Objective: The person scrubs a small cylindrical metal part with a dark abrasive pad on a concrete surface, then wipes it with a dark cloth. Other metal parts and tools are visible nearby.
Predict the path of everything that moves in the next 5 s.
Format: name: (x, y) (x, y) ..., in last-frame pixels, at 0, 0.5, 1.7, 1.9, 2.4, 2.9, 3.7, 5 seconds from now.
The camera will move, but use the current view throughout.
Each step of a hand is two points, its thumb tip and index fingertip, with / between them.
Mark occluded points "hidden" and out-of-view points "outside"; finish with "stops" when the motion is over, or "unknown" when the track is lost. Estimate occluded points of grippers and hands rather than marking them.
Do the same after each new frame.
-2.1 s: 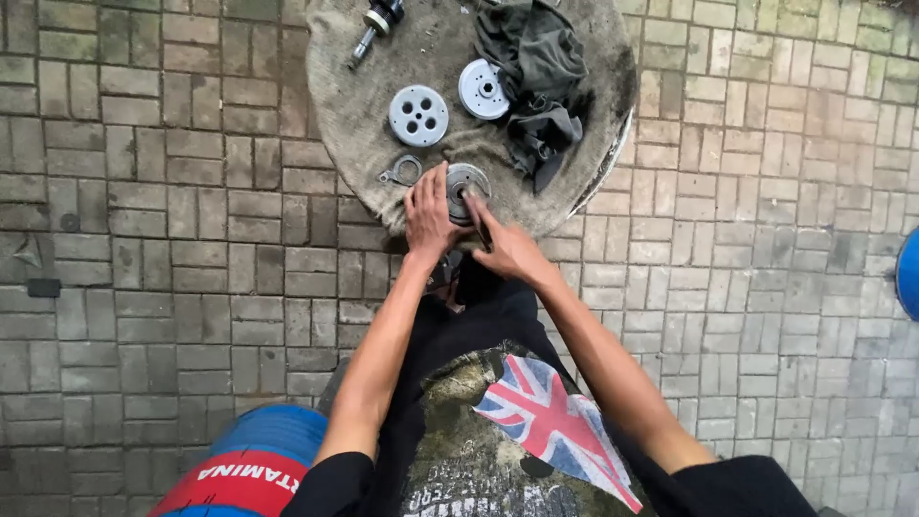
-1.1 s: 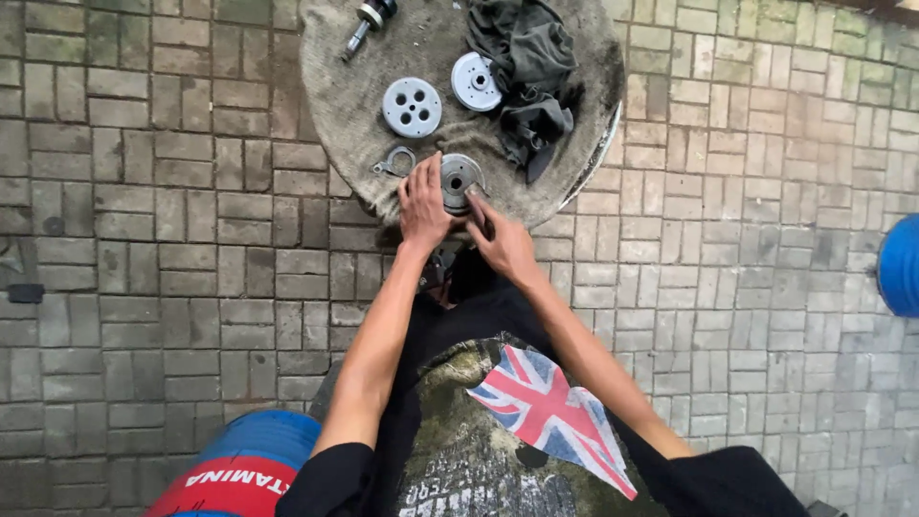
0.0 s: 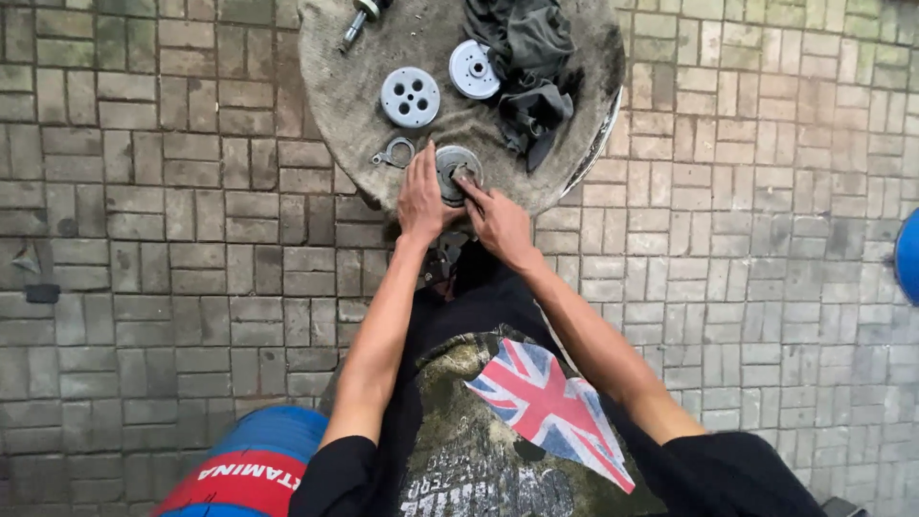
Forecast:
dark brown abrasive pad: (465, 185) (465, 180) (464, 175) (468, 180) (468, 183) (471, 187) (479, 183) (483, 177)
right hand: (467, 202)/(457, 178) (462, 189)/(451, 171) (462, 186)/(452, 168) (471, 192)/(457, 174) (467, 199)/(461, 178) (464, 204)/(460, 173) (487, 222)/(465, 168) (492, 225)/(468, 160)

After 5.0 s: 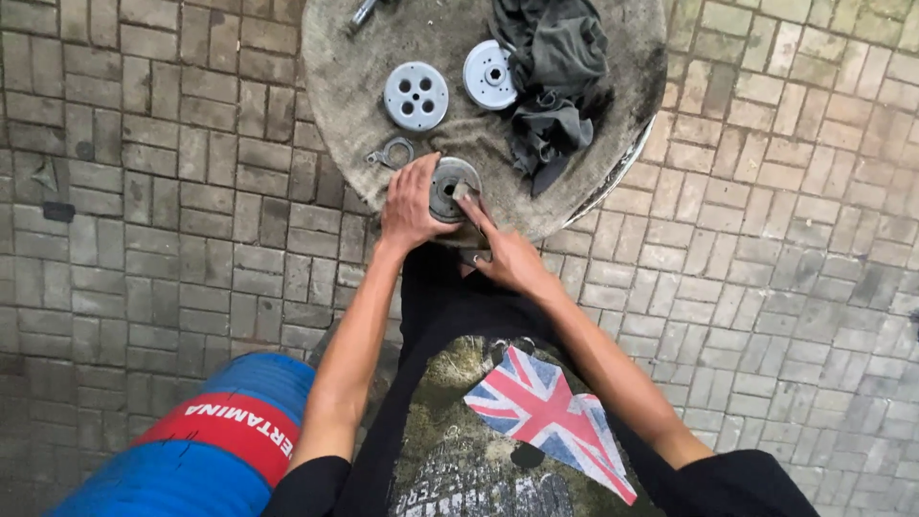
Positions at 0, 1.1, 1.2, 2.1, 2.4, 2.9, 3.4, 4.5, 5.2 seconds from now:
dark brown abrasive pad: (470, 208) (465, 205) (455, 195) (465, 209) (456, 201) (454, 196) (457, 200) stops
right hand: (471, 261)/(456, 189) (464, 266)/(452, 186) (455, 253)/(445, 178) (462, 265)/(458, 196) (456, 258)/(453, 189) (454, 252)/(446, 185) (462, 260)/(452, 191) (451, 265)/(445, 190) (443, 249)/(439, 176)

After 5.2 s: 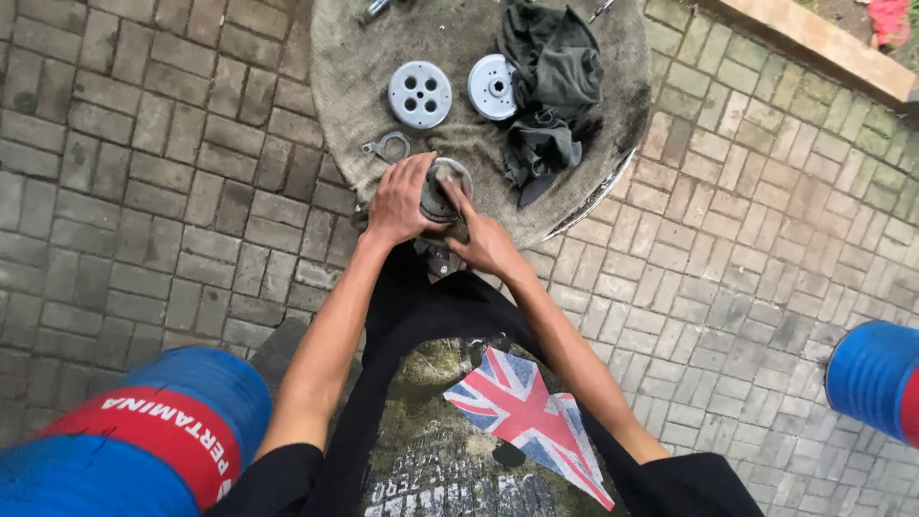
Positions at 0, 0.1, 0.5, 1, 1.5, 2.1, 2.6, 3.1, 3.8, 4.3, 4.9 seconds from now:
right hand: (437, 245)/(441, 173) (449, 257)/(446, 185) (436, 246)/(435, 173) (447, 247)/(446, 183) (450, 258)/(449, 188) (448, 260)/(448, 192) (447, 253)/(445, 189) (442, 251)/(440, 180) (450, 256)/(450, 189) (452, 259)/(454, 195) (446, 243)/(446, 177)

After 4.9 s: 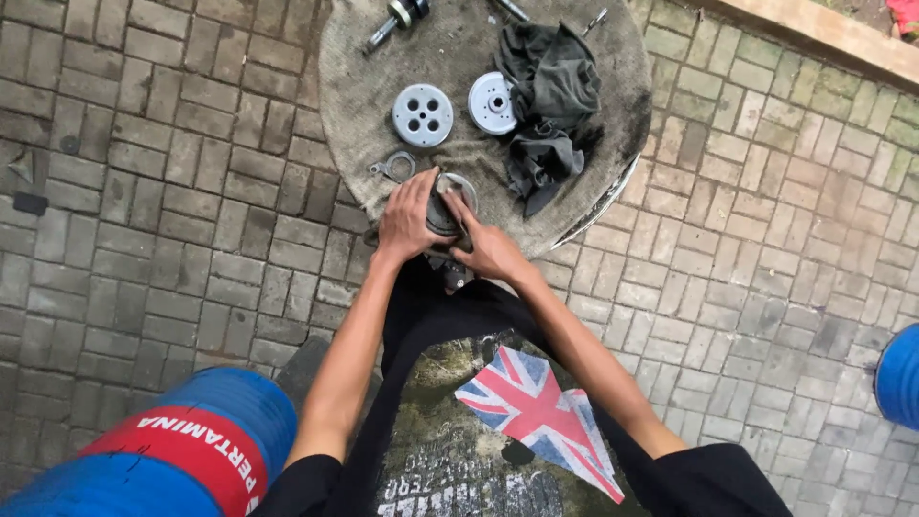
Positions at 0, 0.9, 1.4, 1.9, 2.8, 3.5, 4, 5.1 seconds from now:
dark brown abrasive pad: (455, 211) (454, 203) (489, 205) (503, 194) (473, 208) (497, 202) (501, 202) (467, 223)
right hand: (450, 256)/(448, 192) (450, 248)/(450, 187) (506, 213)/(497, 228) (507, 204)/(528, 196) (474, 218)/(477, 214) (510, 205)/(489, 200) (496, 208)/(497, 202) (462, 233)/(457, 217)

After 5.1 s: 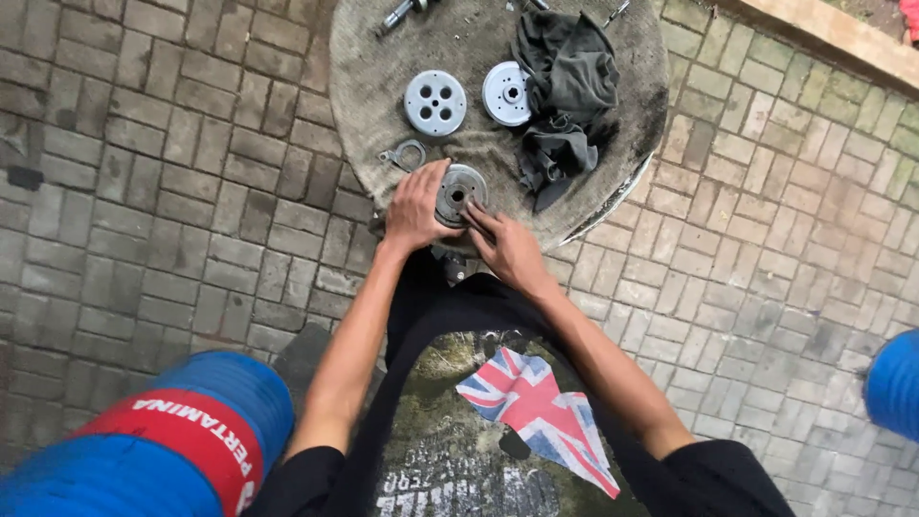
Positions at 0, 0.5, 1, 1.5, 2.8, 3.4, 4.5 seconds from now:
dark brown abrasive pad: (477, 217) (477, 212) (472, 205) (470, 194) (457, 204) (464, 207) (444, 214)
left hand: (465, 233)/(448, 160) (467, 233)/(448, 160) (470, 232)/(447, 161) (465, 233)/(448, 160) (470, 234)/(446, 161) (468, 232)/(443, 159) (449, 198)/(435, 145)
right hand: (471, 227)/(466, 211) (474, 225)/(465, 195) (467, 217)/(460, 190) (466, 205)/(459, 180) (448, 236)/(448, 179) (454, 236)/(461, 180) (429, 244)/(441, 188)

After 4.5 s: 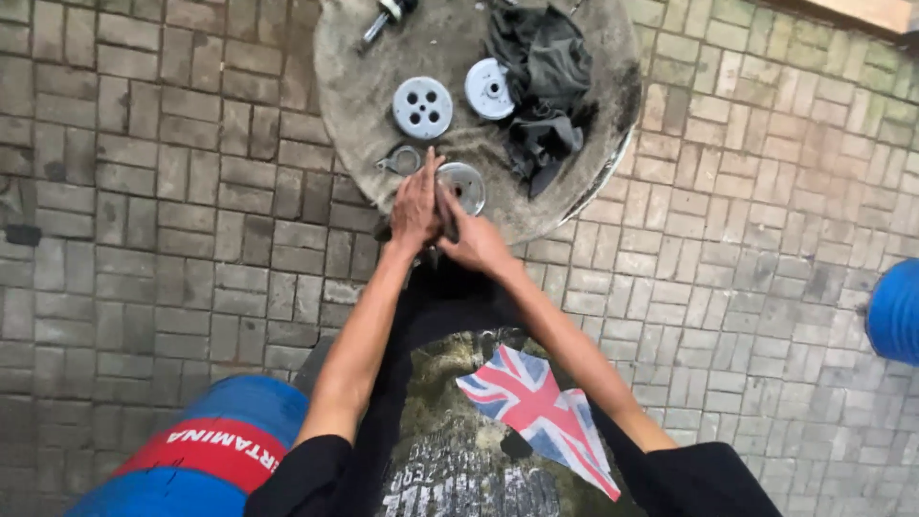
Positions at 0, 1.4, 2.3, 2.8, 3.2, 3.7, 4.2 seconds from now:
dark brown abrasive pad: (447, 213) (464, 223) (464, 225) (463, 212) (467, 218) (471, 221) (474, 222)
left hand: (448, 197)/(430, 149) (461, 230)/(427, 149) stops
right hand: (436, 242)/(441, 189) (454, 251)/(458, 199) (451, 253)/(457, 195) (453, 239)/(455, 183) (456, 245)/(458, 189) (457, 248)/(462, 194) (461, 247)/(467, 195)

